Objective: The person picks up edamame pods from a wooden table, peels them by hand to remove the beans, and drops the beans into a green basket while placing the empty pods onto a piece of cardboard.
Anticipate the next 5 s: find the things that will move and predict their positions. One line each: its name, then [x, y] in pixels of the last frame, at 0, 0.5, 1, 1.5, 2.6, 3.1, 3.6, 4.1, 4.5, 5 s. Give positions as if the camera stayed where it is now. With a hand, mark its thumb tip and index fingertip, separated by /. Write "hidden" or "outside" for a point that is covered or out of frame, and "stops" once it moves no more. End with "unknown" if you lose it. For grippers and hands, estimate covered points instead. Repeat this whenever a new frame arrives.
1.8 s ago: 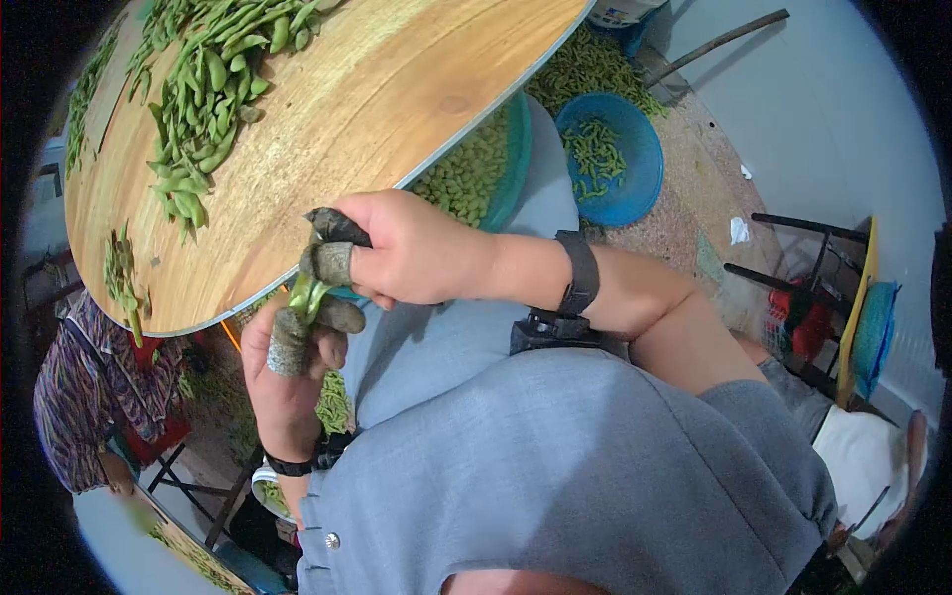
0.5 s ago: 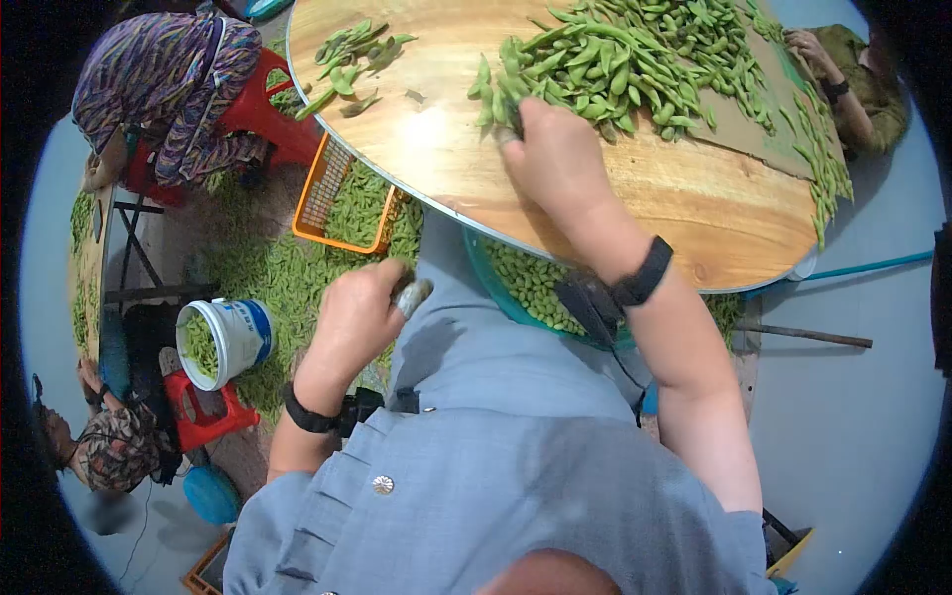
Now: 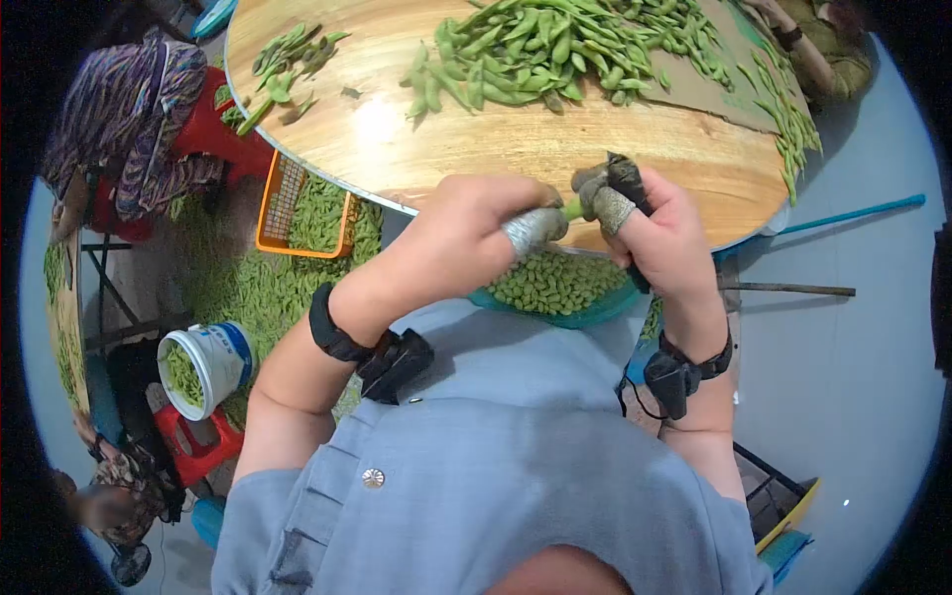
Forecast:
green edamame pod: [571, 210] [575, 200] [579, 203] [581, 223] [590, 230] hidden hidden hidden hidden hidden
green edamame pod: hidden hidden hidden hidden hidden hidden [599, 153] [583, 176] [588, 184] [592, 211]
left hand: [536, 231]/[549, 217] [536, 233]/[555, 217] [541, 239]/[561, 216] [545, 241]/[546, 235] [552, 262]/[574, 245] [362, 320]/[357, 296] [535, 195]/[551, 164] [569, 205]/[579, 202] [548, 218]/[567, 189] [565, 210]/[581, 203]
right hand: [597, 208]/[579, 192] [610, 253]/[580, 197] [603, 238]/[575, 186] [599, 257]/[574, 221] [595, 243]/[589, 226] [616, 120]/[635, 113] [630, 164]/[637, 163] [614, 223]/[589, 194] [608, 214]/[584, 181] [629, 214]/[595, 187]

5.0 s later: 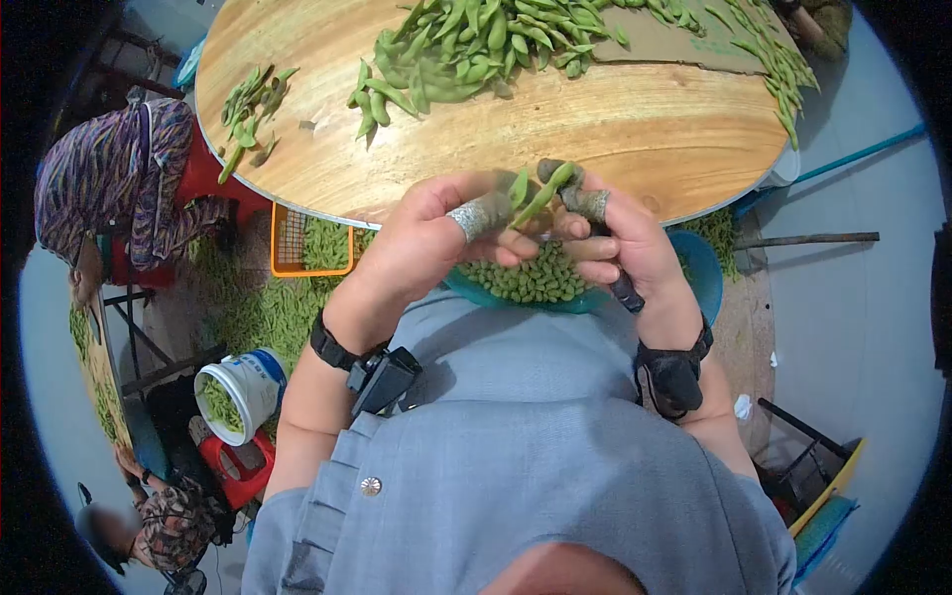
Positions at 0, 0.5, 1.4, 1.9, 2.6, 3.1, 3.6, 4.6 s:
green edamame pod: [543, 195] [542, 177] [538, 213] [521, 233] [502, 249] [508, 256] [424, 177] [494, 267]
short green edamame pod: [519, 189] [485, 166] stops
left hand: [508, 200]/[530, 188] [516, 210]/[520, 195] [516, 243]/[518, 220] [507, 262]/[509, 242] [483, 273]/[504, 258] [470, 251]/[514, 275] [419, 194]/[454, 199] [459, 265]/[493, 293]
right hand: [584, 190]/[545, 168] [571, 207]/[538, 165] [561, 244]/[530, 219] [571, 275]/[550, 258] [547, 278]/[537, 248] [544, 236]/[518, 240] [515, 234]/[500, 228] [505, 277]/[488, 248]

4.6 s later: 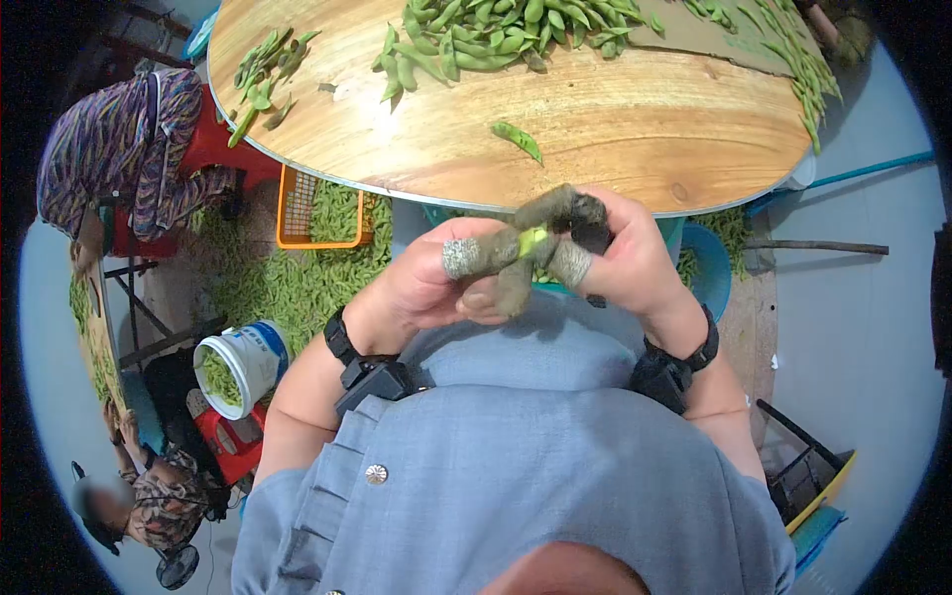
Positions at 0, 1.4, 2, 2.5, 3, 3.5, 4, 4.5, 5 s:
short green edamame pod: [518, 140] [520, 161] [534, 176] [547, 193] [547, 178] [559, 255] hidden hidden hidden
green edamame pod: hidden hidden hidden hidden hidden hidden hidden [543, 85] [567, 132]
left hand: [495, 235]/[528, 267] [520, 185]/[538, 191] [528, 200]/[537, 198] [544, 216]/[538, 213] [529, 176]/[539, 186] [556, 243]/[560, 255] [368, 267]/[356, 247] [573, 116]/[596, 120] [563, 185]/[591, 192]
right hand: [543, 251]/[525, 219] [566, 170]/[551, 161] [580, 231]/[539, 178] [579, 217]/[543, 184] [598, 231]/[563, 197] [591, 245]/[583, 236] [585, 27]/[603, 30] [590, 158]/[603, 143] [612, 195]/[570, 145]

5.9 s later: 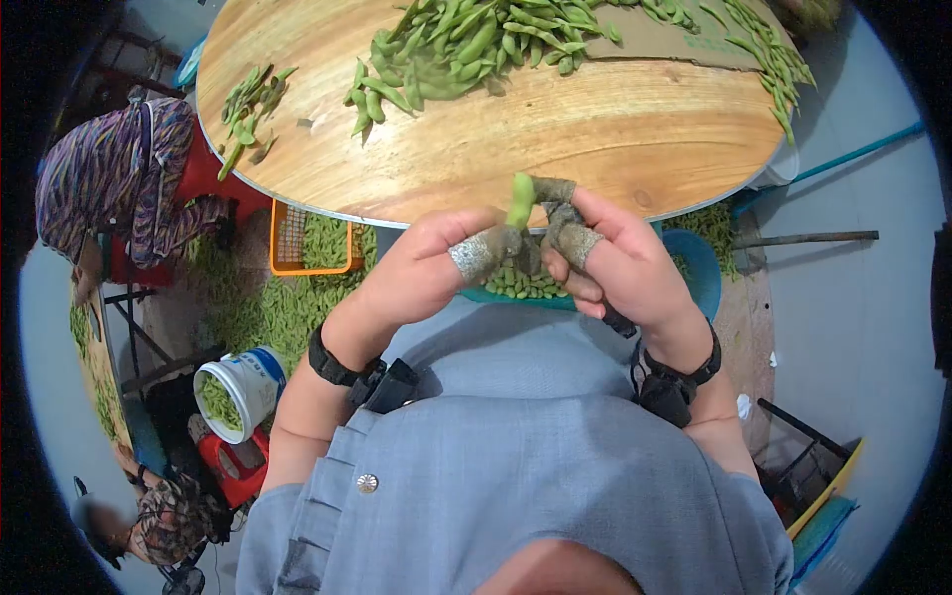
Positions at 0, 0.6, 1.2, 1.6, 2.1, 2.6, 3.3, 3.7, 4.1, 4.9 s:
green edamame pod: [521, 201] [523, 223] [529, 236] [524, 225] [476, 243] [432, 237] [493, 218] [523, 245] [527, 223] [525, 235]
left hand: [506, 244]/[531, 244] [511, 259]/[529, 233] [504, 263]/[527, 270] [502, 253]/[527, 248] [493, 261]/[495, 241] [446, 162]/[471, 186] [482, 237]/[490, 247] [487, 232]/[523, 258] [491, 232]/[508, 250] [497, 220]/[518, 242]
right hand: [572, 243]/[528, 205] [576, 253]/[531, 211] [569, 237]/[537, 226] [555, 205]/[538, 215] [517, 222]/[506, 228] [552, 191]/[544, 195] [523, 203]/[508, 203] [556, 239]/[533, 230] [546, 263]/[530, 241] [557, 231]/[536, 233]

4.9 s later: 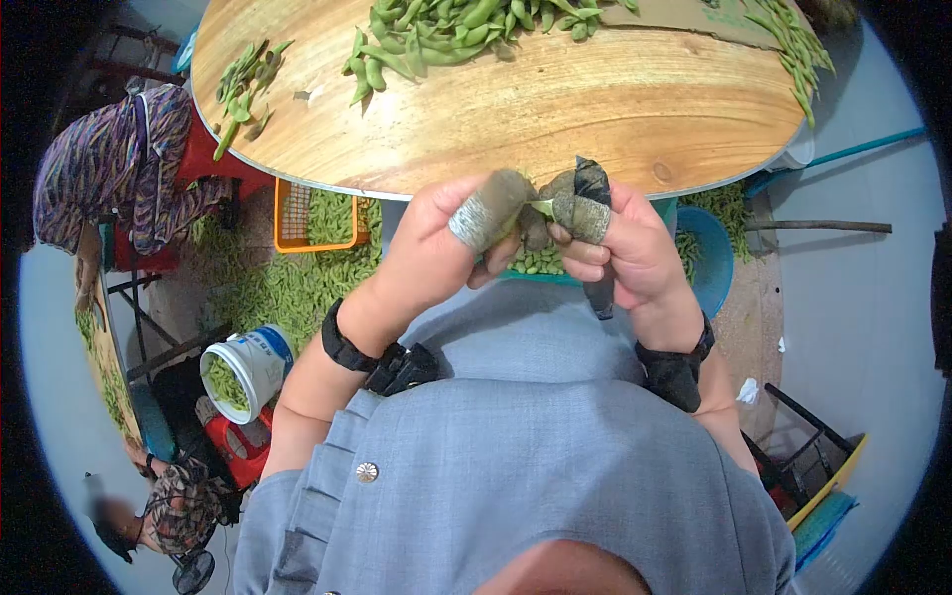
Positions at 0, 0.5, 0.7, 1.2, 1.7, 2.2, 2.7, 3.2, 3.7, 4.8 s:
green edamame pod: [538, 208] [353, 150] [404, 164] [486, 185] [518, 209] [527, 162] [529, 181] [529, 208] [531, 222] [532, 211]
left hand: [507, 191]/[530, 215] [359, 184]/[396, 185] [409, 203]/[434, 209] [480, 244]/[489, 226] [504, 235]/[524, 263] [502, 198]/[508, 174] [509, 218]/[512, 206] [500, 223]/[515, 236] [528, 241]/[528, 221] [498, 178]/[523, 217]
right hand: [573, 204]/[550, 205] [415, 287]/[395, 243] [501, 218]/[479, 190] [534, 230]/[493, 193] [558, 228]/[514, 205] [549, 219]/[521, 194] [561, 231]/[528, 203] [559, 190]/[547, 176] [549, 199]/[537, 198] [551, 221]/[533, 200]

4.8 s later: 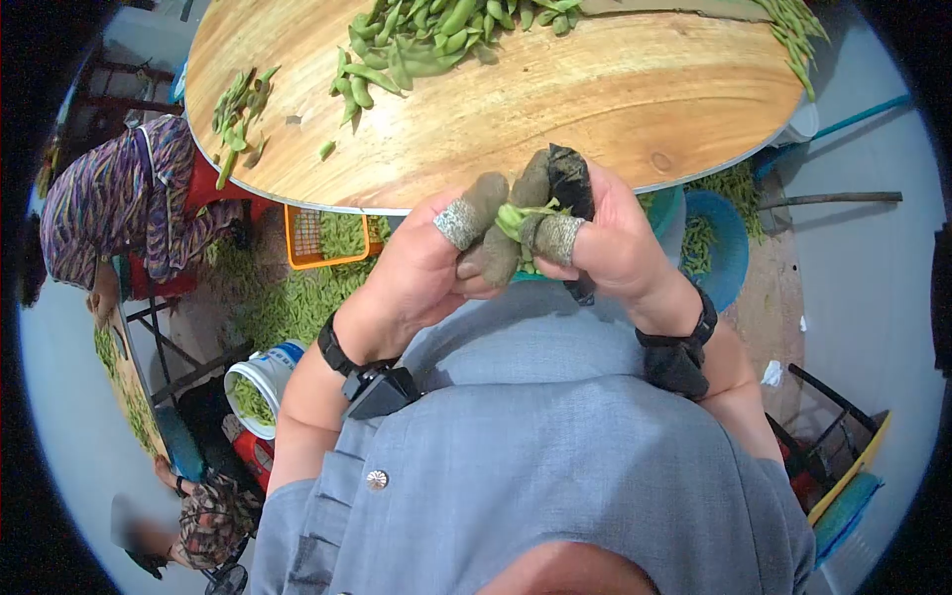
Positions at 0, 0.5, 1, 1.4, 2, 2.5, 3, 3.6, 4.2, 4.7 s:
green edamame pod: [519, 219] [505, 237] hidden hidden hidden hidden hidden hidden hidden hidden
plump green edamame pod: hidden hidden hidden hidden [383, 134] [454, 145] [473, 151] [503, 179] [504, 199] [509, 213]
left hand: [482, 189]/[511, 226] [483, 222]/[506, 235] [300, 218]/[295, 206] [382, 227]/[393, 194] [400, 170]/[419, 152] [442, 185]/[462, 166] [464, 182]/[482, 179] [486, 202]/[502, 205] [478, 186]/[513, 198] [473, 252]/[508, 213]
right hand: [540, 227]/[519, 207] [525, 238]/[514, 231] [504, 229]/[501, 206] [403, 106]/[408, 85] [433, 173]/[429, 165] [497, 164]/[483, 158] [528, 196]/[490, 163] [546, 203]/[499, 177] [559, 224]/[519, 186] [553, 227]/[564, 201]

